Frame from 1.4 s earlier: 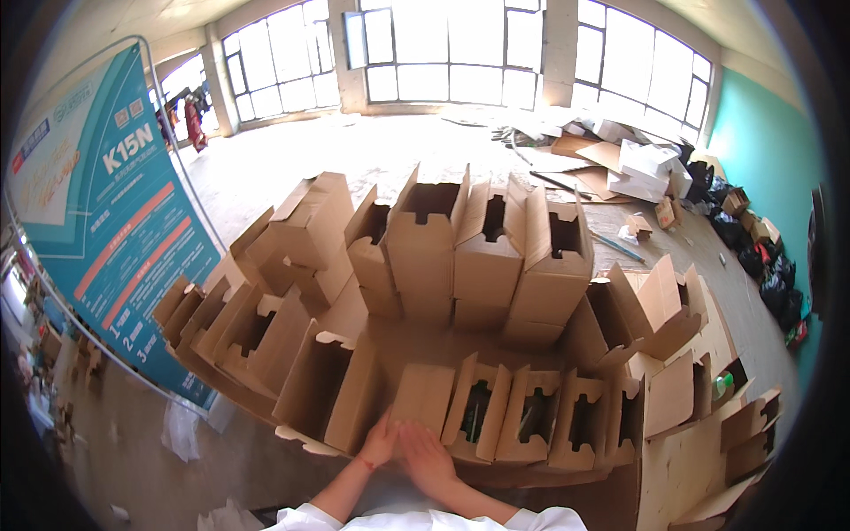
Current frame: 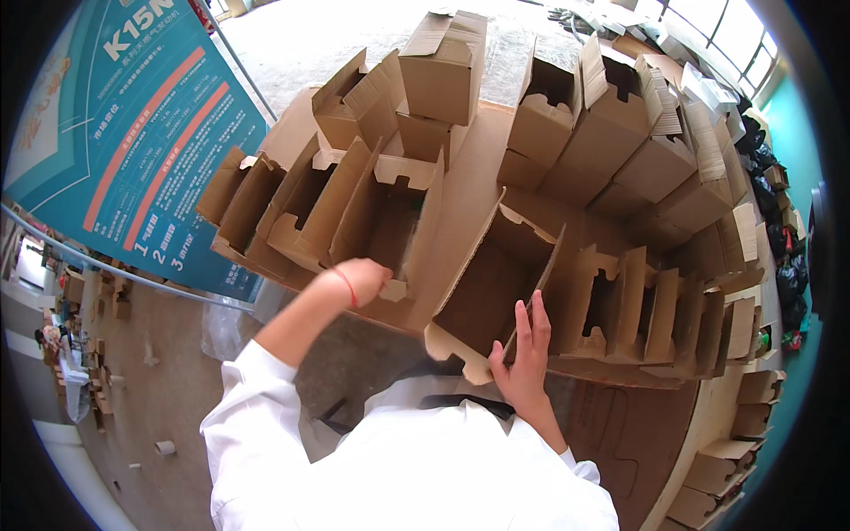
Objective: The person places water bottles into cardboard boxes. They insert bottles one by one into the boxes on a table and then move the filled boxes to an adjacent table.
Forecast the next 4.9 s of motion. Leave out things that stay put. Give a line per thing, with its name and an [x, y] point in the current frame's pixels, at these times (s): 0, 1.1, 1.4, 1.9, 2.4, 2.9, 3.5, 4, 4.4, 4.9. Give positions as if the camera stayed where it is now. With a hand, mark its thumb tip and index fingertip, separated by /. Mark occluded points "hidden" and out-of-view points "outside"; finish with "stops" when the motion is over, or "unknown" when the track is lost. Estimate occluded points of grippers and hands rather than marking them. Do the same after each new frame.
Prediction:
cardboard box with tabbed flaps: [494, 289] [500, 288] [514, 283] [514, 289] [511, 281] [504, 282] [503, 277] [536, 280] stops
wide open cardboard box: [386, 228] [411, 222] [411, 222] [411, 222] [411, 222] [411, 222] [411, 222] [411, 222] [411, 222] [461, 247]
clear water bottle with green cap: hidden [388, 232] [489, 313] [511, 294] [505, 295] [497, 296] hidden hidden hidden hidden
left hand: [381, 285]/[383, 285] [388, 245]/[389, 183] [491, 321]/[479, 254] [507, 315]/[510, 265] [489, 307]/[499, 277] [502, 248]/[511, 227] [473, 268]/[474, 232] [500, 292]/[495, 271] [478, 286]/[463, 249] [466, 291]/[459, 287]
right hand: [501, 345]/[521, 302] [491, 347]/[513, 307] [497, 347]/[525, 307] [502, 351]/[525, 311] [472, 373]/[501, 330] [485, 344]/[509, 307] [461, 347]/[480, 305] [486, 349]/[511, 305] [490, 346]/[515, 299] [494, 348]/[508, 304]

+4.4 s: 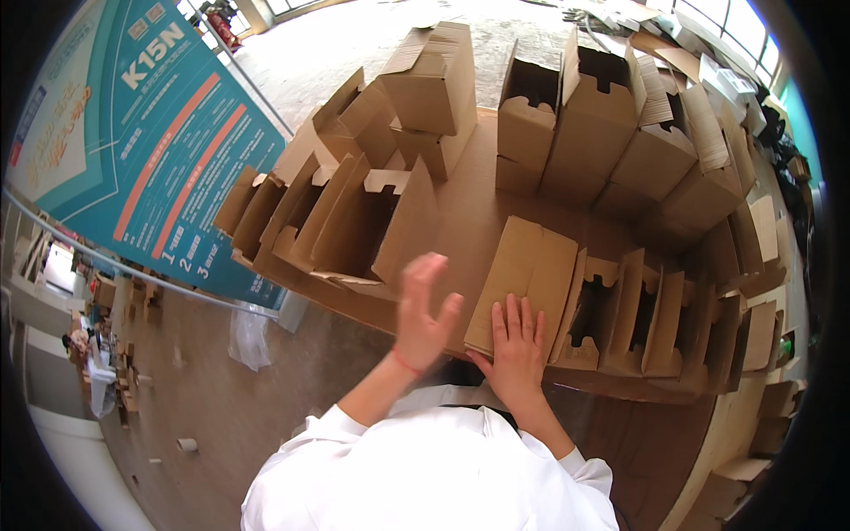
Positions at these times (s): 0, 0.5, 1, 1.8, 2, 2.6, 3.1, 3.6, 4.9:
wide open cardboard box: [375, 228] [435, 254] [423, 256] [423, 256] [434, 255] [448, 264] [448, 264] [448, 264] [440, 269]
open cardboard box: [305, 210] [305, 210] [305, 210] [336, 222] [347, 248] [331, 262] [349, 255] stops
clear water bottle with green cap: hidden hidden hidden [350, 228] [350, 228] [350, 228] [350, 228] [388, 256] [424, 284]
left hand: [454, 292]/[436, 256] [442, 297]/[437, 293] [292, 265]/[292, 256] [366, 260]/[363, 264] [370, 280]/[371, 286] [341, 328]/[344, 335] [360, 304]/[357, 296] [397, 280]/[388, 257] [455, 273]/[427, 241]
right hand: [475, 353]/[499, 306] [479, 355]/[490, 311] [481, 348]/[493, 313] [413, 308]/[440, 278] [371, 311]/[390, 271] [350, 339]/[334, 303] [364, 327]/[355, 314] [361, 327]/[352, 314] [394, 348]/[393, 337]

